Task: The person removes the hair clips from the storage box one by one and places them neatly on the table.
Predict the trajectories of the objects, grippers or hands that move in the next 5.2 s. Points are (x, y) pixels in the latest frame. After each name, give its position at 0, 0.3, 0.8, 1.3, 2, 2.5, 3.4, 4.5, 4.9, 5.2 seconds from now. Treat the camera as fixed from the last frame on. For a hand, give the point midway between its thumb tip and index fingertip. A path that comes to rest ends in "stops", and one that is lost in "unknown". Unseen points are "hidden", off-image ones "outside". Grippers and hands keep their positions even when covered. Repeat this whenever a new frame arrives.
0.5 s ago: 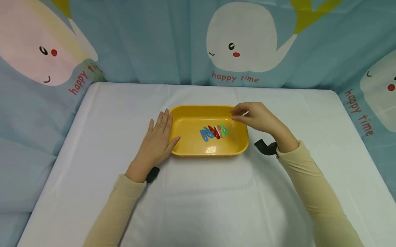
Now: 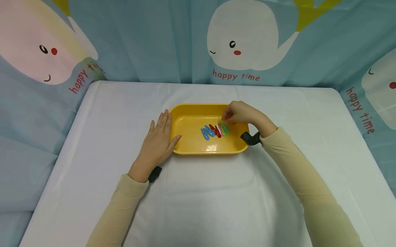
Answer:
green hair clip: (226, 128) (226, 128) (227, 129) (225, 130) (227, 122) (238, 118) (254, 120) (250, 124) stops
right hand: (221, 122) (223, 124) (223, 126) (222, 128) (224, 121) (237, 119) (252, 119) (249, 123) stops

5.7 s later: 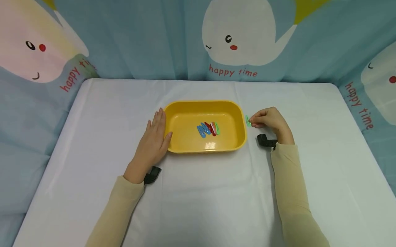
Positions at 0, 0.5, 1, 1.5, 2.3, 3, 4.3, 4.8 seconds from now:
right hand: (248, 121) (250, 121) (252, 120) (247, 115) (222, 117) (209, 119) (217, 127) (213, 127)

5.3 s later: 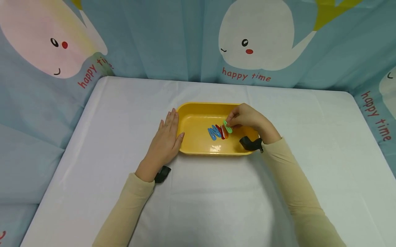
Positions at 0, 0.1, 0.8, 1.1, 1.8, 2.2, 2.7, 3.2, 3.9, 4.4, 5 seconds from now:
green hair clip: (228, 127) (229, 126) (239, 124) (244, 122) (255, 122) (258, 123) (261, 122) (266, 123) stops
right hand: (224, 125) (225, 124) (237, 122) (242, 121) (253, 120) (256, 120) (259, 119) (264, 120) (262, 122) stops

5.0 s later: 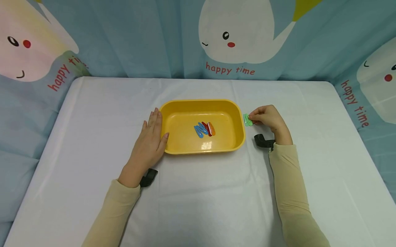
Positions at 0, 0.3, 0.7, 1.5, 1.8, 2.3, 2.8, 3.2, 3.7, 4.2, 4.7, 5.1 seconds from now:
right hand: (247, 117) (247, 117) (247, 117) (247, 118) (247, 118) (250, 116) (245, 111) (231, 112) (214, 114) (209, 119) (206, 122) (207, 123)

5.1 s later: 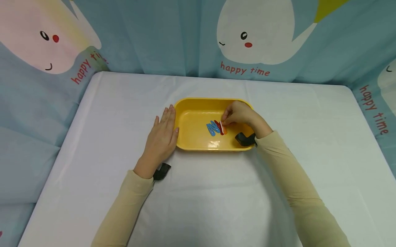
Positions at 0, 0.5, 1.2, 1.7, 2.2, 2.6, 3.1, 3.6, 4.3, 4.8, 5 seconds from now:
orange hair clip: (225, 128) (225, 128) (226, 128) (226, 127) (224, 125) (225, 122) (232, 118) (240, 115) (252, 116) (261, 115) (264, 115)
right hand: (220, 122) (222, 126) (223, 126) (223, 125) (219, 123) (221, 120) (229, 115) (237, 113) (249, 115) (258, 113) (262, 113)

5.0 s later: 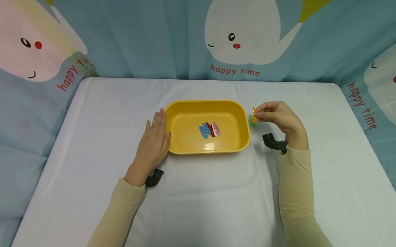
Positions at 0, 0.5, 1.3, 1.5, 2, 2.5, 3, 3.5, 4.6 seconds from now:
orange hair clip: (254, 115) (261, 118) (259, 121) (258, 121) (258, 121) (258, 124) (258, 124) (258, 124) hidden
right hand: (252, 113) (259, 116) (257, 118) (257, 119) (258, 118) (256, 116) (250, 115) (237, 114) (215, 116)

